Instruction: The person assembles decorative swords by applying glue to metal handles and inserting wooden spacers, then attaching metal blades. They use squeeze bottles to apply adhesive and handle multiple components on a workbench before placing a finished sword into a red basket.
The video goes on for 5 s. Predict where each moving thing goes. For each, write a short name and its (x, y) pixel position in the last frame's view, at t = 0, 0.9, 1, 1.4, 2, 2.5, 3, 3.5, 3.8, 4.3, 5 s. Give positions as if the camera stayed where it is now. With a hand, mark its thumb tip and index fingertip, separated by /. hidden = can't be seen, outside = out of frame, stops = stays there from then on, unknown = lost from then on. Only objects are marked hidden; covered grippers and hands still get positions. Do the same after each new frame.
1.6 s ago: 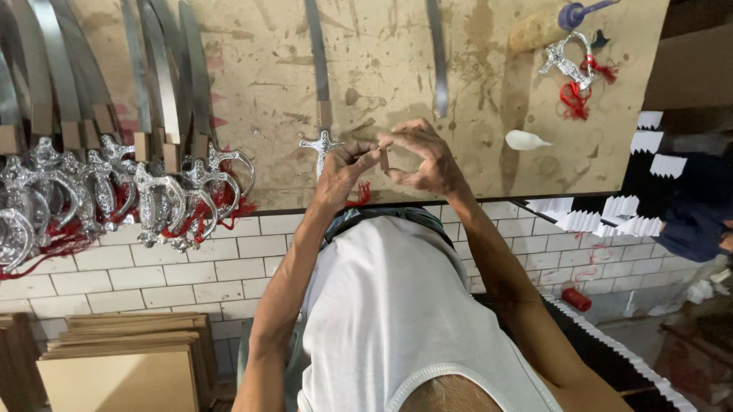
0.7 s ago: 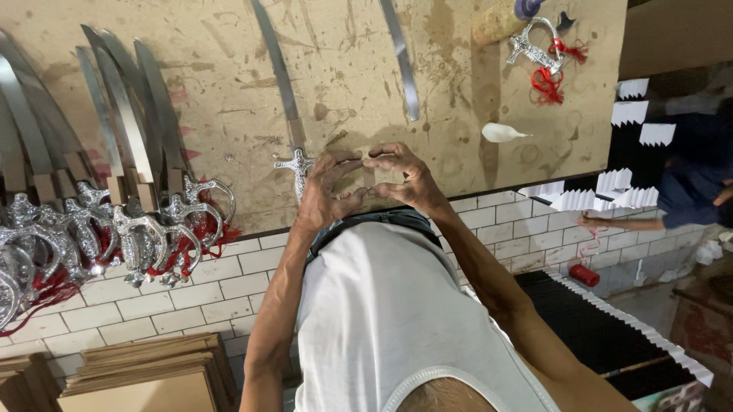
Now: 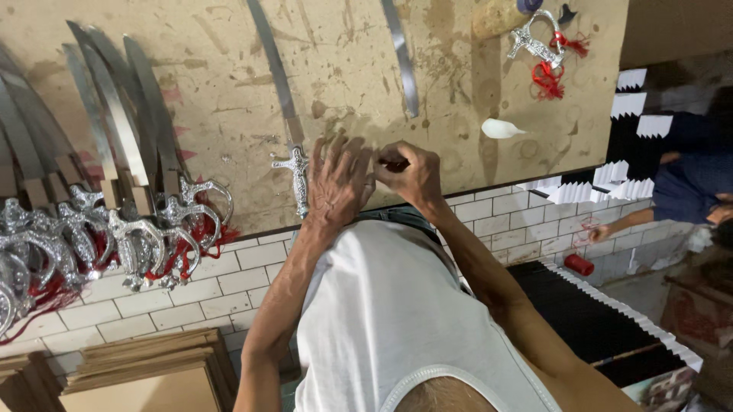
small brown wooden spacer: (379, 161) (410, 89) (409, 89) (408, 89) (409, 91) (408, 92) (409, 92) (410, 92) (411, 92) (404, 93) (404, 93)
left hand: (369, 178)/(364, 148) (326, 181)/(319, 160) (323, 182)/(317, 160) (324, 180)/(318, 161) (322, 182)/(316, 163) (323, 182)/(317, 163) (324, 181)/(318, 162) (324, 181)/(318, 161) (323, 182)/(318, 161) (317, 185)/(313, 165) (296, 174)/(265, 141)
right hand: (379, 160)/(386, 152) (406, 89)/(413, 83) (405, 89)/(412, 84) (406, 87)/(411, 83) (415, 84)/(417, 75) (405, 86)/(411, 77) (406, 86)/(413, 75) (405, 84)/(414, 74) (406, 85)/(415, 74) (415, 91)/(422, 78) (287, 138)/(255, 110)

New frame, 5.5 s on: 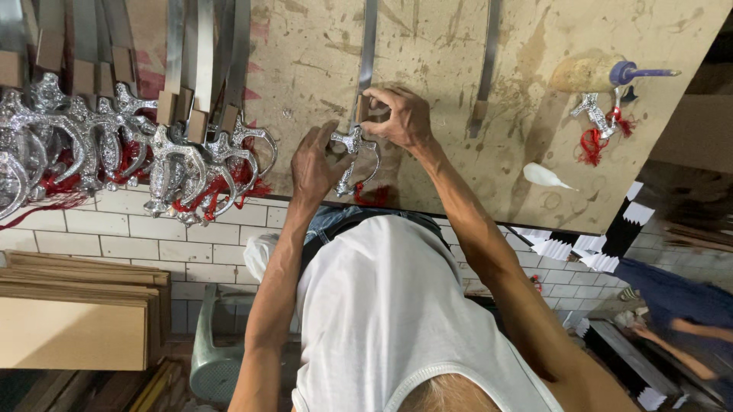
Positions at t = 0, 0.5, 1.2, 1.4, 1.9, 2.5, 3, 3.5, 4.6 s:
curved sword with silver hilt and red tassel: (364, 82) (364, 82) (363, 82) (363, 80) (363, 80) (362, 85) (399, 111) (403, 126) (405, 128)
small brown wooden spacer: (363, 109) (361, 107) (360, 107) (359, 106) (359, 107) (358, 110) (391, 137) (397, 158) (400, 154)
left hand: (358, 153)/(339, 112) (357, 153)/(339, 113) (358, 153)/(339, 113) (358, 153)/(339, 114) (355, 153)/(337, 116) (363, 154)/(345, 116) (382, 197)/(364, 157) (379, 156)/(389, 145) (392, 164)/(394, 151)
right hand: (351, 119)/(353, 80) (350, 106)/(353, 77) (349, 107)/(352, 78) (348, 107)/(351, 79) (350, 107)/(352, 76) (393, 118)/(392, 98) (404, 78)/(387, 81) (413, 92)/(400, 105) (411, 146)/(407, 132)

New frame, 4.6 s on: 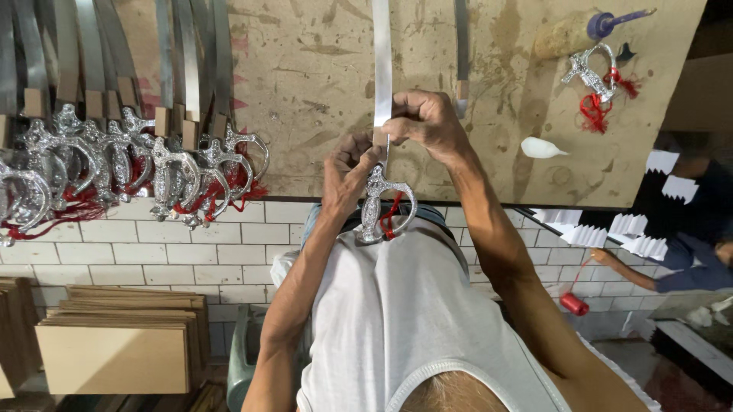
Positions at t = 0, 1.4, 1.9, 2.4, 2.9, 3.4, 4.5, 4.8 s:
curved sword with silver hilt and red tassel: (383, 112) (387, 109) (368, 108) (371, 101) (369, 104) (374, 106) (391, 110) (391, 111)
small white glue squeeze bottle: (539, 148) (539, 148) (539, 148) (541, 149) (542, 129) (512, 122) (456, 114) (459, 112)
right hand: (388, 128)/(385, 116) (489, 96)/(485, 81) (504, 129)/(497, 125) (520, 150)/(554, 140) (529, 135)/(539, 115) (513, 135)/(522, 103) (458, 130)/(460, 95) (460, 124)/(463, 91)

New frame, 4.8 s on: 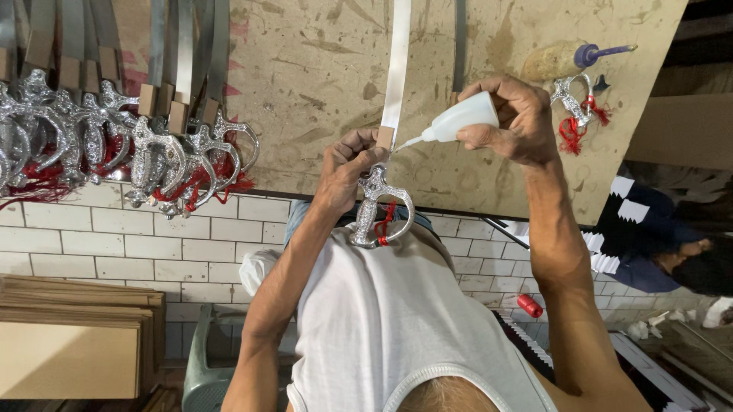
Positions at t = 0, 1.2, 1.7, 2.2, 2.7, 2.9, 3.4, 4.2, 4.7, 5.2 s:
curved sword with silver hilt and red tassel: (391, 112) (393, 114) (393, 114) (396, 117) stops
small white glue squeeze bottle: (463, 119) (472, 100) (486, 96) (475, 101) (477, 98) (487, 93) (514, 94) (515, 117) (511, 114) (499, 116)
small brown wooden spacer: (385, 137) (386, 139) (387, 141) (389, 144) (391, 143) (390, 144) (392, 145) (392, 155) (388, 151) (389, 147)
left hand: (380, 151)/(383, 141) (381, 152)/(385, 144) (380, 155)/(384, 146) (385, 159)/(387, 146) (387, 158)/(389, 146) (386, 157)/(388, 144) (388, 157)/(388, 144) (384, 168)/(387, 148) (384, 165)/(385, 146) (385, 161)/(384, 144)
right hand: (461, 130)/(465, 99) (474, 108)/(480, 78) (486, 106)/(494, 75) (478, 110)/(483, 81) (480, 108)/(484, 80) (490, 104)/(495, 75) (525, 106)/(529, 73) (528, 134)/(521, 99) (520, 132)/(521, 90) (474, 141)/(484, 111)

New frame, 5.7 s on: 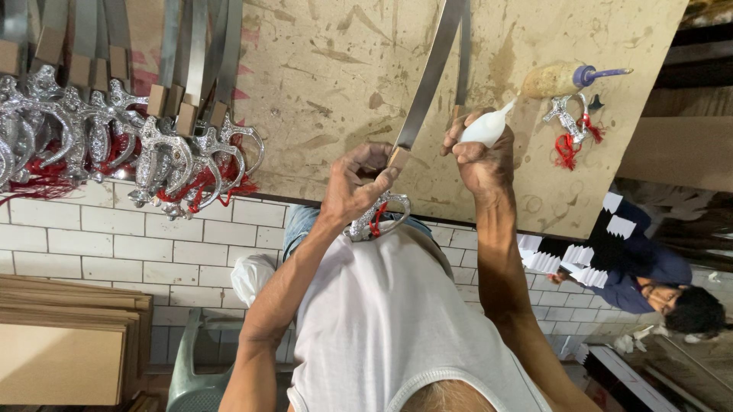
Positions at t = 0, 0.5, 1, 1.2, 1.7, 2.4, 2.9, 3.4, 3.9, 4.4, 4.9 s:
curved sword with silver hilt and red tassel: (408, 132) (405, 128) (401, 127) (399, 127) (394, 124) (391, 124) (396, 125) (413, 128) (400, 139) (402, 151) (403, 149)
small white glue squeeze bottle: (484, 129) (488, 128) (487, 128) (486, 128) (476, 137) (475, 139) (427, 181) (433, 189) (465, 187) (473, 184) (465, 176)
small brown wooden spacer: (399, 159) (396, 155) (393, 153) (391, 152) (388, 149) (386, 148) (388, 149) (401, 152) (379, 149) (382, 158) (383, 157)
left hand: (394, 171)/(392, 156) (392, 169)/(390, 152) (389, 168)/(389, 150) (388, 167)/(387, 150) (385, 161)/(386, 148) (382, 160)/(384, 146) (383, 161)/(380, 138) (384, 197)/(383, 192) (365, 165)/(340, 139) (378, 167)/(340, 146) (377, 165)/(339, 152)
right hand: (458, 154)/(470, 122) (463, 150)/(473, 121) (463, 148)/(471, 121) (461, 149)/(468, 123) (452, 157)/(458, 133) (451, 161)/(458, 137) (405, 201)/(412, 178) (409, 202)/(420, 183) (453, 205)/(454, 180) (472, 199)/(467, 172) (467, 186)/(471, 164)

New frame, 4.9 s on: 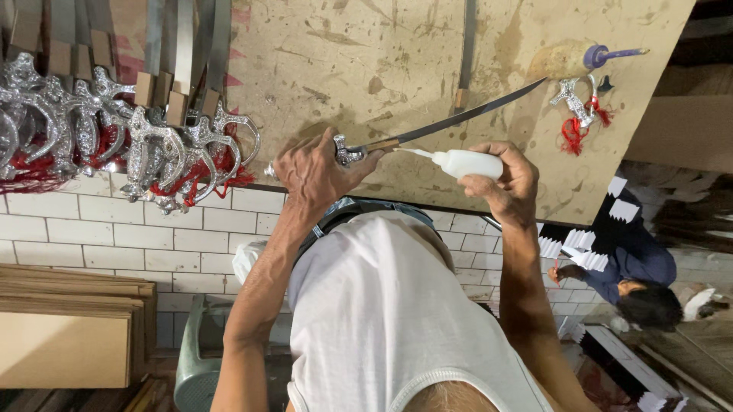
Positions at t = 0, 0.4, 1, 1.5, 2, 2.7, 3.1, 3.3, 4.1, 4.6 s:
curved sword with silver hilt and red tassel: (404, 137) (403, 137) (404, 138) (406, 137) (403, 136) (397, 136) (392, 134) (384, 128) (274, 73) (260, 60)
small white glue squeeze bottle: (468, 165) (453, 160) (442, 166) (443, 166) (453, 162) (466, 158) (491, 152) (486, 151) (479, 140) (477, 142)
small brown wooden spacer: (384, 145) (382, 146) (385, 145) (387, 146) (383, 146) (377, 147) (371, 146) (363, 142) (273, 97) (260, 83)
left hand: (378, 154)/(338, 141) (378, 156)/(337, 142) (381, 158)/(340, 149) (384, 159)/(342, 147) (380, 156)/(339, 147) (375, 155)/(334, 146) (367, 154)/(327, 139) (356, 152)/(315, 142) (283, 142)/(262, 142) (267, 128)/(244, 125)
right hand: (471, 176)/(475, 152) (449, 169)/(460, 148) (436, 173)/(451, 154) (436, 176)/(452, 155) (448, 169)/(462, 151) (462, 165)/(474, 147) (497, 162)/(498, 140) (496, 160)/(493, 139) (489, 154)/(487, 129) (488, 157)/(484, 130)

